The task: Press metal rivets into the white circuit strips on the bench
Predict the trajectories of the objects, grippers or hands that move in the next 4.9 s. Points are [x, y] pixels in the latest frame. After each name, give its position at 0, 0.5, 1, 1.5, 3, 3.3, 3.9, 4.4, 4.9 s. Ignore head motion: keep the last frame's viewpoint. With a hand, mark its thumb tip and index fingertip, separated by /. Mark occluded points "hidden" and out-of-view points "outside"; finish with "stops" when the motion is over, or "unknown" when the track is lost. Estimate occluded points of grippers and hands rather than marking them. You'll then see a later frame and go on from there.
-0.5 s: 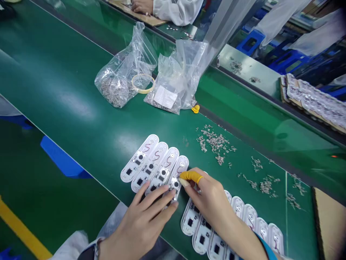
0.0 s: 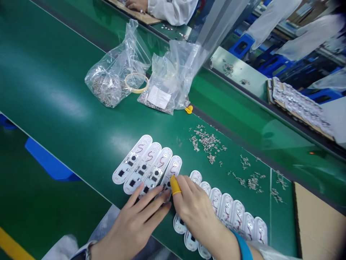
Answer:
white oval circuit strip: [169, 182] [178, 192] [175, 199] stops
left hand: [152, 210]/[170, 204] [165, 226]/[182, 215] [181, 236]/[195, 232] [183, 239]/[196, 237] [171, 229]/[172, 249] [145, 201]/[157, 193] [142, 199]/[156, 190] stops
right hand: [179, 187]/[173, 202] [223, 152]/[222, 153] [228, 154]/[224, 155] [228, 151]/[225, 149] unknown

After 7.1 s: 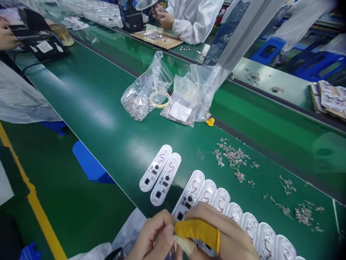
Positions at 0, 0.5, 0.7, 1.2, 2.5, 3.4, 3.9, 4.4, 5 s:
white oval circuit strip: [156, 168] [156, 168] [156, 168] [156, 168] [169, 175] [168, 172] [167, 180] stops
white oval circuit strip: [165, 179] [166, 178] [166, 178] [166, 178] [179, 197] [176, 195] stops
left hand: [174, 228]/[176, 249] [154, 201]/[165, 194] [155, 201]/[166, 193] [155, 201]/[166, 195] [173, 198]/[178, 177] [171, 198]/[176, 182] unknown

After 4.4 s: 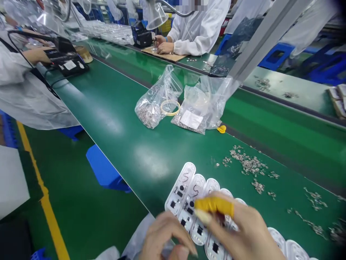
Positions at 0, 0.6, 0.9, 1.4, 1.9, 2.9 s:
white oval circuit strip: [180, 189] [181, 189] [180, 186] [184, 183] [181, 190] [181, 190]
right hand: [199, 209]/[196, 215] [194, 184]/[193, 196] [191, 191]/[189, 204] outside/[318, 238] [311, 223]/[305, 233] outside

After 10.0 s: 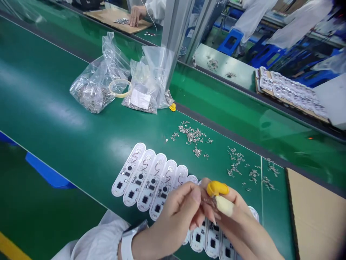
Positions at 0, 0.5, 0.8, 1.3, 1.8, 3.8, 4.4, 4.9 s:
left hand: [202, 190]/[205, 210] [210, 201]/[205, 220] [213, 215]/[211, 237] [179, 217]/[179, 235] [144, 204]/[147, 229] [162, 230]/[178, 214] [152, 214]/[157, 204] [150, 213]/[159, 208]
right hand: [217, 199]/[213, 214] [212, 204]/[207, 202] [224, 232]/[220, 225] unknown

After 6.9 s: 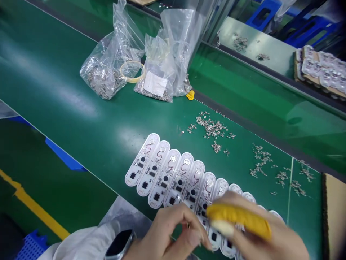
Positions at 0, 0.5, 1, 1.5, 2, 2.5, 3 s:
left hand: [201, 230]/[202, 238] [194, 223]/[196, 216] [192, 221]/[196, 215] [196, 222]/[201, 219] [181, 218]/[199, 218] [215, 247]/[232, 250] [230, 232]/[211, 243]

